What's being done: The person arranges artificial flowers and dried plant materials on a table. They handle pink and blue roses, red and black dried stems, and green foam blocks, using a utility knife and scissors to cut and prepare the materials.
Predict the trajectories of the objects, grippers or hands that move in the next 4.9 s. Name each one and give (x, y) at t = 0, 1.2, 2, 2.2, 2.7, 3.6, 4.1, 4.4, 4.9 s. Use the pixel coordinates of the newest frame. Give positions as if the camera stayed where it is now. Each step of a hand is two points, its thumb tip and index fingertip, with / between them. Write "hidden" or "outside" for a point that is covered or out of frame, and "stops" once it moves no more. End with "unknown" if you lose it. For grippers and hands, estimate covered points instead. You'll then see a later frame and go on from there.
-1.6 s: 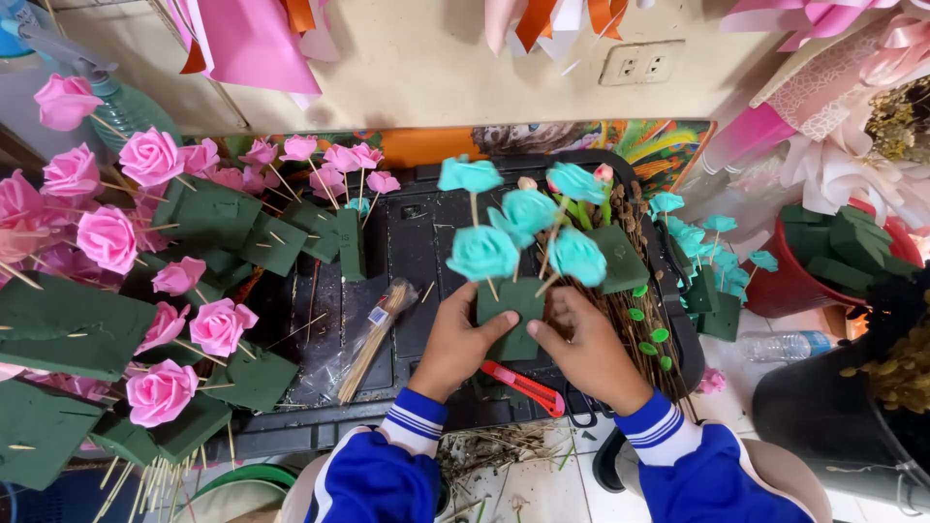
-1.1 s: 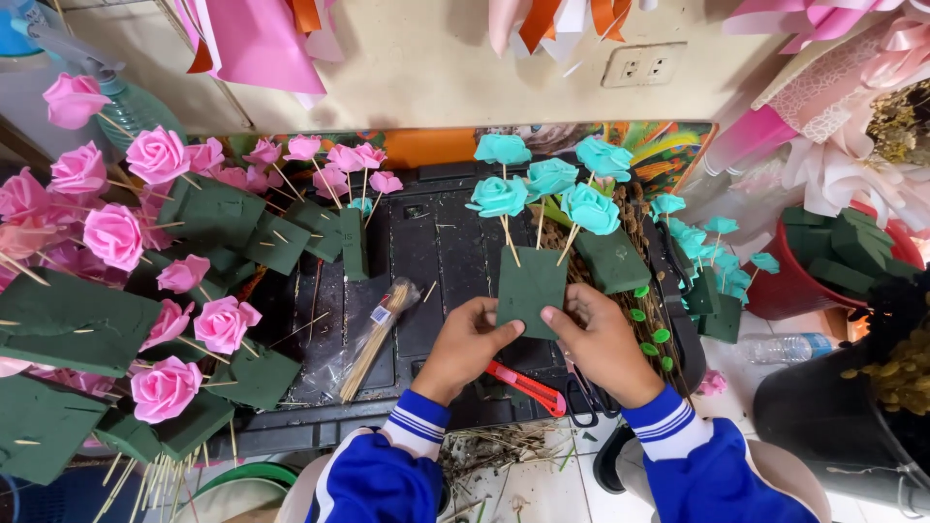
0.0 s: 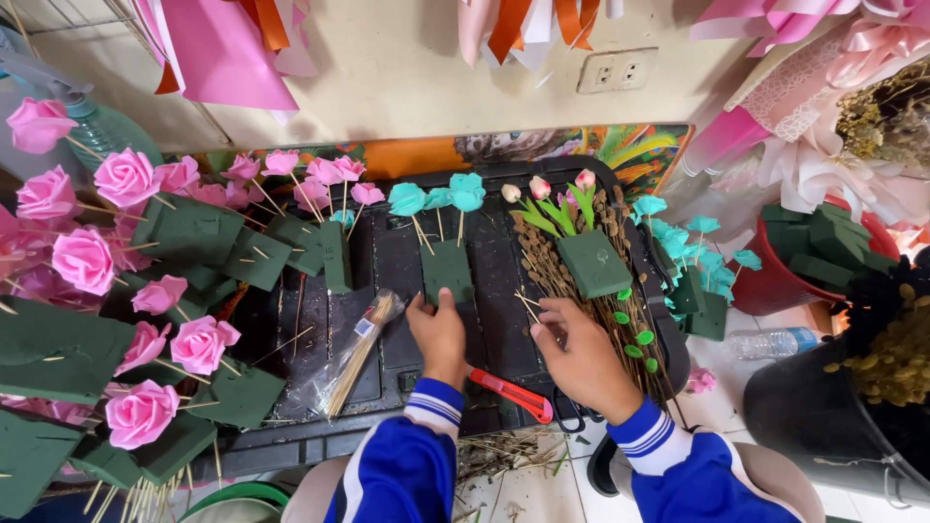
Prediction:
left hand: (444, 291)/(418, 299) (408, 316)/(447, 278) (419, 321)/(464, 293) (475, 338)/(506, 304) (575, 400)/(582, 349) (572, 404)/(583, 365) (547, 362)/(526, 313) (578, 404)/(573, 341) (475, 344)/(486, 294)
right hand: (537, 329)/(540, 301) (487, 375)/(486, 333) (490, 376)/(489, 316) (534, 326)/(531, 288) (618, 279)/(586, 271) (612, 281)/(578, 267) (576, 305)/(543, 284) (615, 279)/(574, 261) (517, 353)/(510, 302)

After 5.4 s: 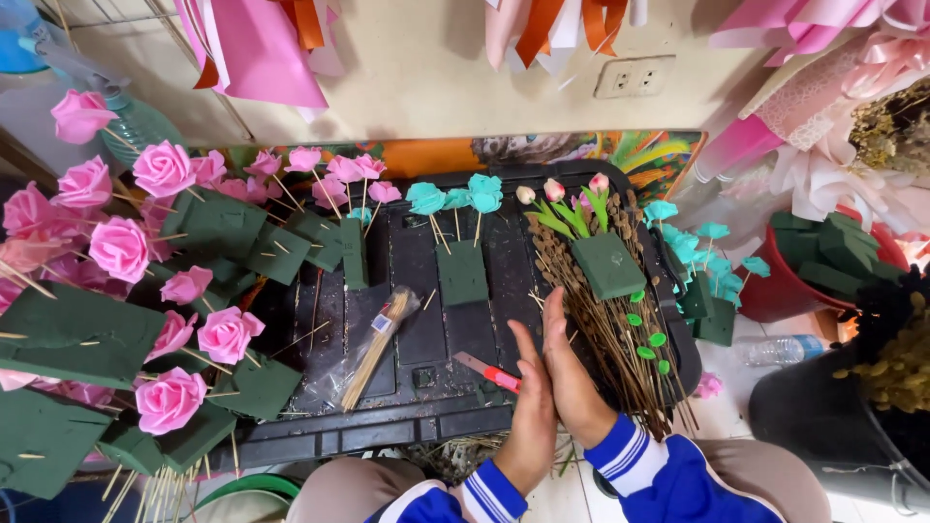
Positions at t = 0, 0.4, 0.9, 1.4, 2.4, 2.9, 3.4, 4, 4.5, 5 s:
left hand: (511, 360)/(531, 322) (505, 332)/(527, 297) (562, 381)/(575, 332) (425, 310)/(455, 284) (420, 292)/(450, 273) (422, 292)/(451, 273) (431, 290)/(459, 273) (439, 288)/(463, 270) (438, 288)/(463, 269) (419, 298)/(416, 295)
right hand: (561, 321)/(556, 288) (535, 357)/(523, 319) (597, 298)/(594, 264) (515, 409)/(487, 340) (495, 404)/(485, 366) (496, 409)/(484, 363) (501, 417)/(485, 363) (503, 417)/(491, 375) stops

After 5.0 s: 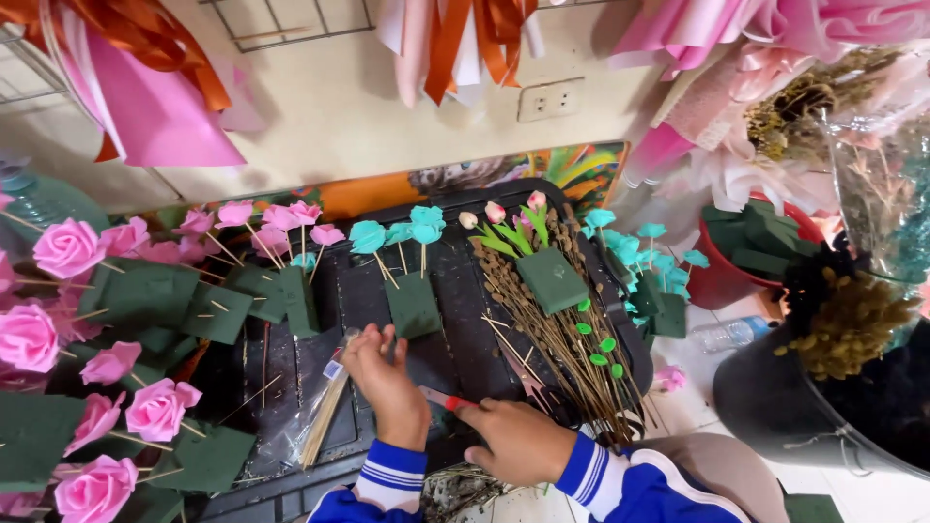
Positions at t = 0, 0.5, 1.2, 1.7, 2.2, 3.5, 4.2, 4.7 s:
left hand: (369, 342)/(366, 339) (388, 335)/(384, 339) (396, 322)/(393, 316) (396, 319)/(394, 313) (404, 319)/(402, 314) (428, 314)/(429, 308) (415, 310)/(412, 308) (411, 313)/(412, 314)
right hand: (465, 453)/(454, 409) (467, 454)/(454, 406) (470, 447)/(453, 404) (559, 337)/(570, 340) (563, 348)/(565, 350) (546, 353)/(550, 349) (799, 385)/(792, 376) (859, 396)/(926, 365)

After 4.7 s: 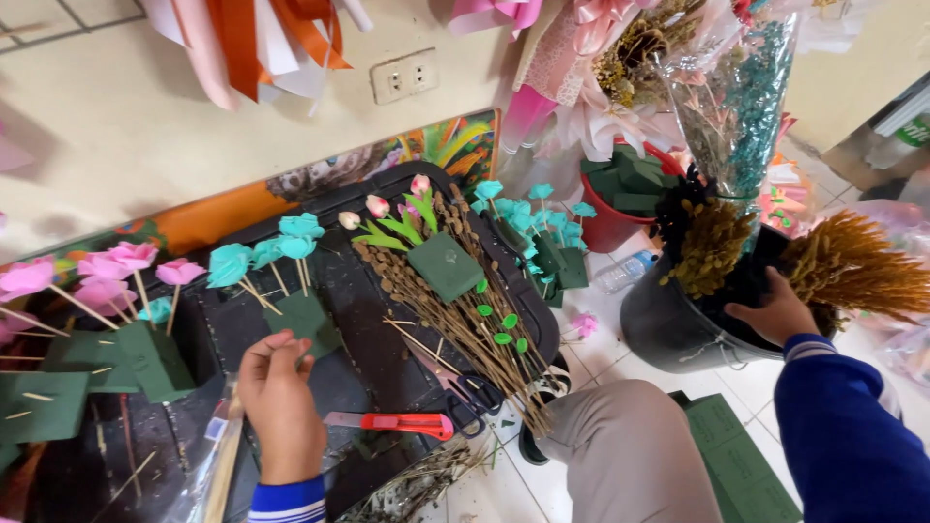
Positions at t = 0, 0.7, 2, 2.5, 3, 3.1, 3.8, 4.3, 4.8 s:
bunch of black dried stems: (777, 269) (761, 271) hidden hidden (441, 243) (433, 257) (359, 310) stops
left hand: (290, 343)/(291, 345) (306, 342)/(305, 338) (308, 344)/(307, 340) (394, 373)/(366, 341) (420, 400)/(421, 390) (424, 397)/(423, 396) (397, 403)/(373, 396) outside outside

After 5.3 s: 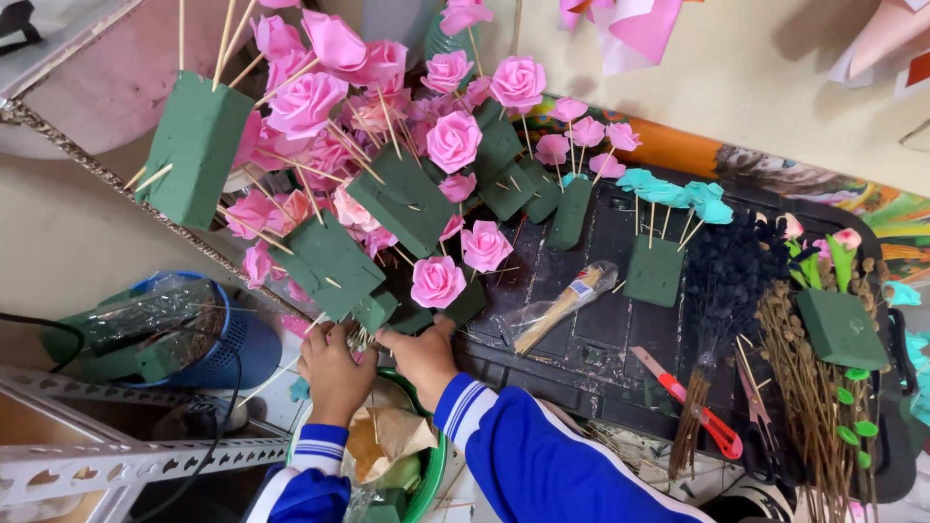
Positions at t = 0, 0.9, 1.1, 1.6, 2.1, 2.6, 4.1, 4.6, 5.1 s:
small green foam block with pink roses: (462, 298) (455, 286) (454, 283) (487, 264) (481, 277) (489, 276) stops
green foam block with pink roses on long skewers: (494, 145) (494, 154) (495, 150) (535, 176) (569, 200) stops
left hand: (372, 350)/(353, 329) (441, 371)/(428, 341) (432, 361)/(417, 331) (430, 359)/(414, 330) (430, 363)/(414, 335) (445, 369)/(437, 351) (511, 302)/(495, 283) (508, 247)/(464, 231) (513, 226)/(507, 186)
right hand: (380, 330)/(438, 323) (427, 328)/(488, 259) (438, 313)/(474, 259) (478, 290)/(498, 244) (469, 311)/(506, 242) (618, 409)/(611, 362) (715, 470)/(700, 413) (714, 469)/(695, 413) (697, 478)/(677, 417)

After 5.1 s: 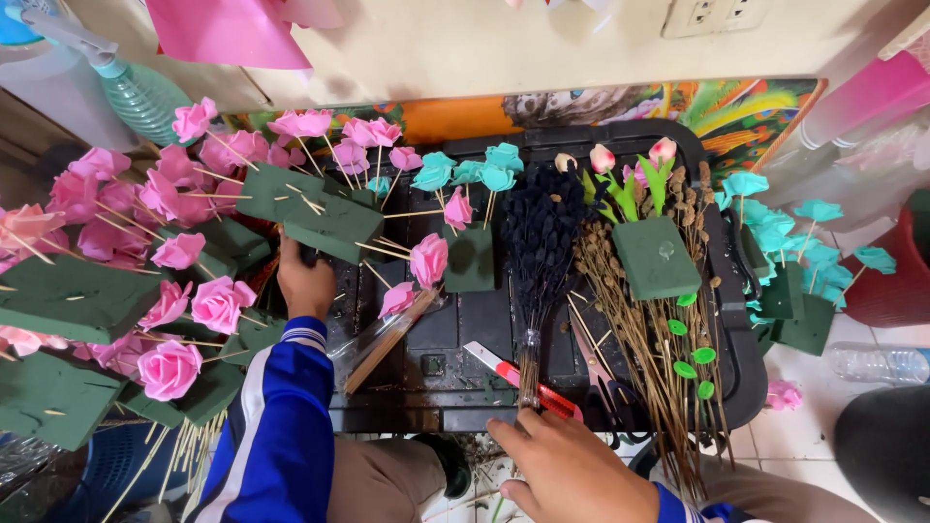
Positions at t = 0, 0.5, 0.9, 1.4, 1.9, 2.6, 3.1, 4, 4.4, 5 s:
orange dried stem: hidden hidden hidden hidden hidden (329, 271) (327, 240) (291, 194) (252, 177) (403, 254)
left hand: (315, 262)/(298, 222) (318, 258)/(308, 213) (329, 265)/(298, 240) (325, 246)/(282, 236) (333, 272)/(297, 260) (317, 296)/(309, 286) (309, 267)/(314, 251) (281, 219)/(279, 179) (238, 164)/(223, 107) (377, 201)/(340, 140)
right hand: (504, 489)/(487, 423) (502, 483)/(489, 419) (499, 480)/(489, 418) (501, 475)/(490, 418) (500, 475)/(488, 417) (500, 476)/(489, 417) (498, 476)/(487, 417) (496, 478)/(486, 420) (494, 440)/(490, 385) (490, 398)/(476, 402)

